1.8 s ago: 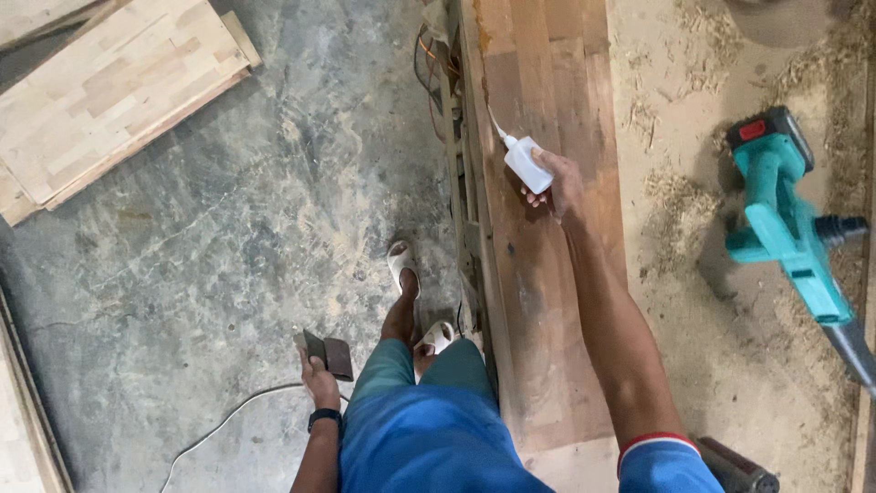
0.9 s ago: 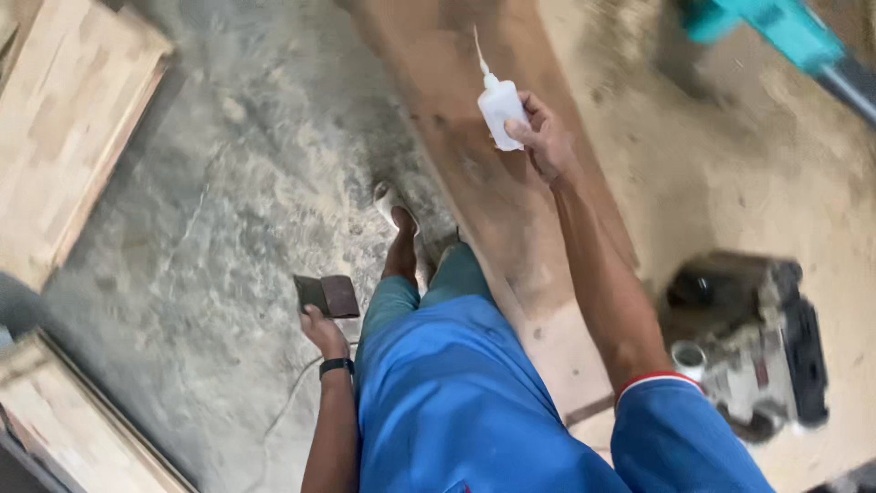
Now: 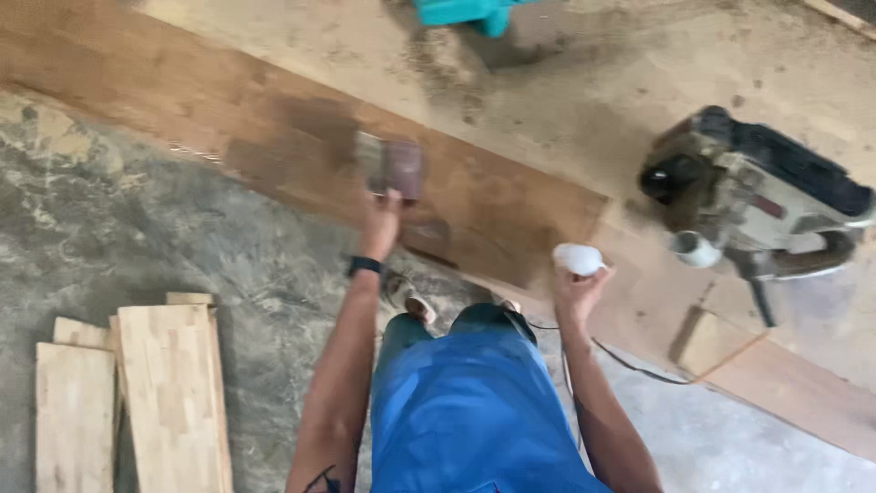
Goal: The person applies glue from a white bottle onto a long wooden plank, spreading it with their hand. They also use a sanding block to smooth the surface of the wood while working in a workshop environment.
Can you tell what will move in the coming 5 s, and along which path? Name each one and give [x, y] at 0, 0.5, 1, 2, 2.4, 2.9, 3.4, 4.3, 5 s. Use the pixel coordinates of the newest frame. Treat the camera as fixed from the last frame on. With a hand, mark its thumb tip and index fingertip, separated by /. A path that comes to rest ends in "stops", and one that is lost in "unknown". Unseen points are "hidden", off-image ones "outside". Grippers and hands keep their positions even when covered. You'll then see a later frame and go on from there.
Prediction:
white glue bottle: [579, 259] [567, 255] [573, 257] [536, 263] [514, 221] [525, 225] stops
folded maroon sandpaper: [389, 166] [426, 167] [446, 147] stops
left hand: [393, 172]/[371, 169] [434, 208]/[427, 228] [397, 167]/[388, 125] outside [248, 39]/[249, 33] [359, 162]/[362, 161] [344, 148]/[346, 142] [345, 178]/[363, 160] [351, 182]/[361, 151]
right hand: [559, 262]/[603, 254] [538, 251]/[572, 260] [550, 249]/[602, 269] [528, 250]/[544, 291] [504, 203]/[526, 234] [514, 210]/[538, 243] stops

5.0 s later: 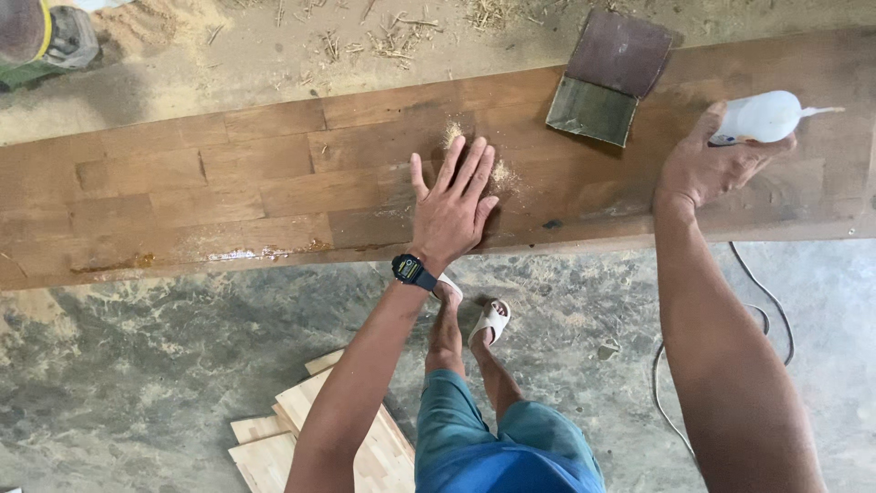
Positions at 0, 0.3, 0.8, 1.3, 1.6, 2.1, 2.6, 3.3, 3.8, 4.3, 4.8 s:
white glue bottle: [758, 118] [756, 116] [756, 118] [762, 126] [611, 234] [536, 259] [526, 258] [528, 256] [587, 235] [705, 136] [740, 137]
left hand: [500, 197]/[493, 149] [502, 200]/[493, 147] [460, 172]/[427, 125] [350, 159]/[312, 121] [350, 166]/[314, 124] [347, 163]/[318, 130] [345, 162]/[319, 133] [345, 163]/[319, 133] [348, 162]/[321, 128] [343, 162]/[322, 134] [299, 163]/[316, 160]
right hand: [727, 106]/[798, 136] [723, 104]/[795, 134] [724, 103]/[795, 135] [722, 111]/[802, 136] [582, 250]/[631, 227] [517, 272]/[534, 276] [512, 259]/[525, 277] [520, 255]/[528, 274] [566, 255]/[590, 235] [707, 129]/[707, 148] [719, 112]/[778, 167]

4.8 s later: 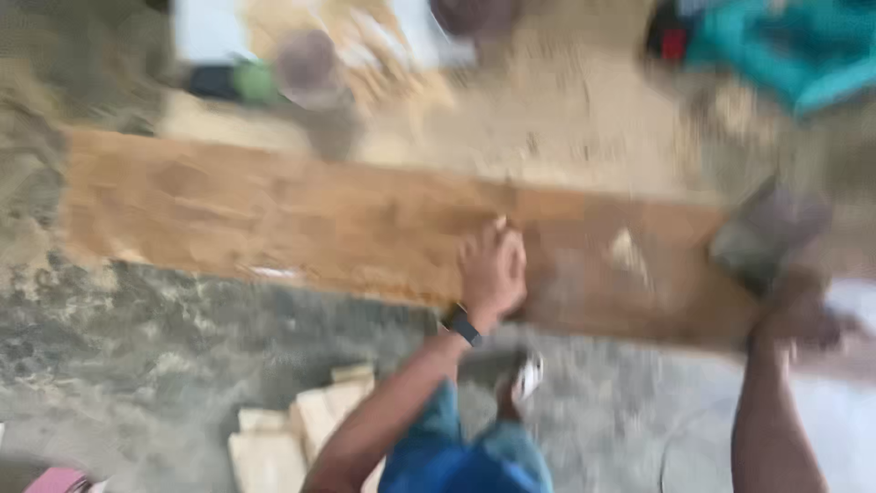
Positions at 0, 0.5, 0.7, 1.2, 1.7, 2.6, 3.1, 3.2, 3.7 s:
white glue bottle: [851, 301] [868, 322] [864, 321] [862, 311] [858, 304] stops
left hand: [519, 250]/[520, 245] [393, 65]/[386, 31] [385, 60]/[385, 44] [588, 213]/[589, 208] [585, 214]/[593, 207] [581, 245]/[594, 201] [569, 240]/[592, 207] [574, 241]/[598, 208] [573, 284]/[581, 230]
right hand: [835, 274]/outside [839, 292]/[868, 341] [831, 294]/outside [830, 283]/outside [827, 281]/outside stops

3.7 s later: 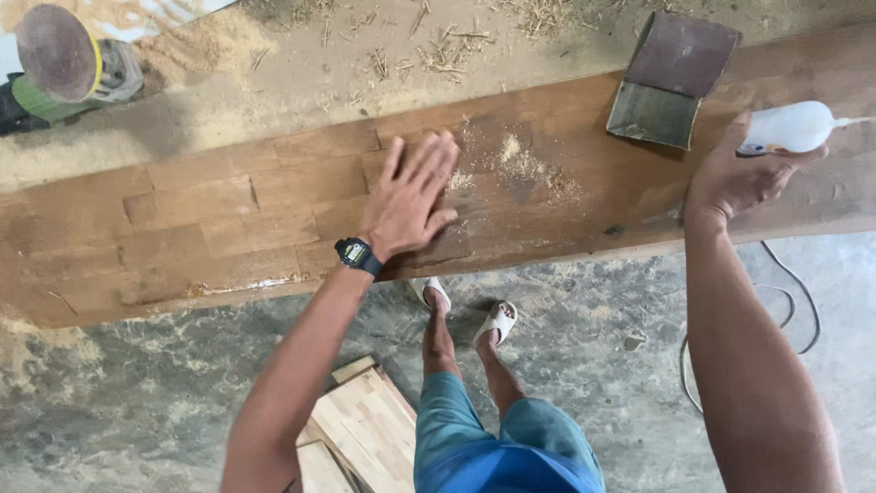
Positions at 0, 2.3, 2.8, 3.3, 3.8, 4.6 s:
white glue bottle: [787, 129] [792, 120] [764, 151] [495, 226] [483, 219] [494, 204]
left hand: [461, 215]/[454, 151] [315, 110]/[299, 82] [370, 233]/[268, 186] [367, 245]/[272, 186] stops
right hand: [748, 116]/[832, 150] [753, 105]/[839, 141] [719, 147]/[804, 156] [474, 241]/[501, 225] [457, 219]/[483, 222] [483, 202]/[497, 210]

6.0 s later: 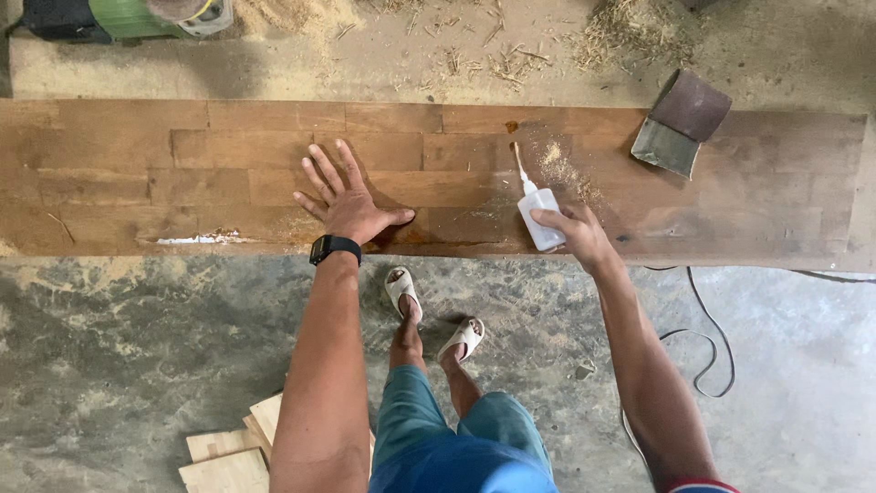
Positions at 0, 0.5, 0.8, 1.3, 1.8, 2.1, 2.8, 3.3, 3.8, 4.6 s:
white glue bottle: [542, 218] [543, 236] [546, 238] [532, 218] [545, 232] [549, 255] [545, 252] [535, 239] [606, 148] [612, 159]
left hand: [411, 213]/[336, 142] [415, 214]/[337, 141] [417, 214]/[336, 141] [417, 214]/[336, 141] [415, 214]/[336, 141] [414, 213]/[336, 141] [415, 212]/[336, 141] [415, 211]/[335, 140] [414, 211]/[336, 140] outside
right hand: [534, 216]/[540, 229] [535, 235]/[547, 253] [536, 237]/[546, 253] [521, 216]/[529, 229] [534, 235]/[540, 248] [540, 259]/[553, 275] [534, 252]/[551, 270] [530, 260]/[534, 245] [575, 140]/[639, 141] [582, 146]/[624, 153]

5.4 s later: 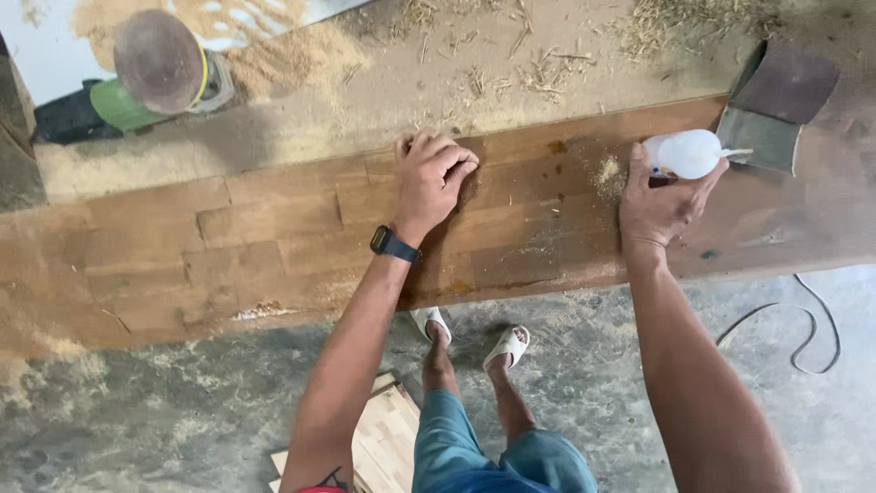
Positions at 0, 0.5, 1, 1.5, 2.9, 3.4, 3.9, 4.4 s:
left hand: [476, 158]/[472, 165] [485, 195]/[488, 147] [488, 201]/[475, 148] [492, 210]/[484, 156] [478, 215]/[489, 170] [471, 206]/[495, 167] [467, 200]/[484, 145] [480, 204]/[493, 151]
right hand: [640, 146]/[729, 160] [640, 141]/[726, 152] [642, 140]/[717, 147] [642, 139]/[725, 148] [641, 141]/[725, 143] [645, 145]/[725, 145] [642, 149]/[728, 153] [689, 153]/[691, 139]

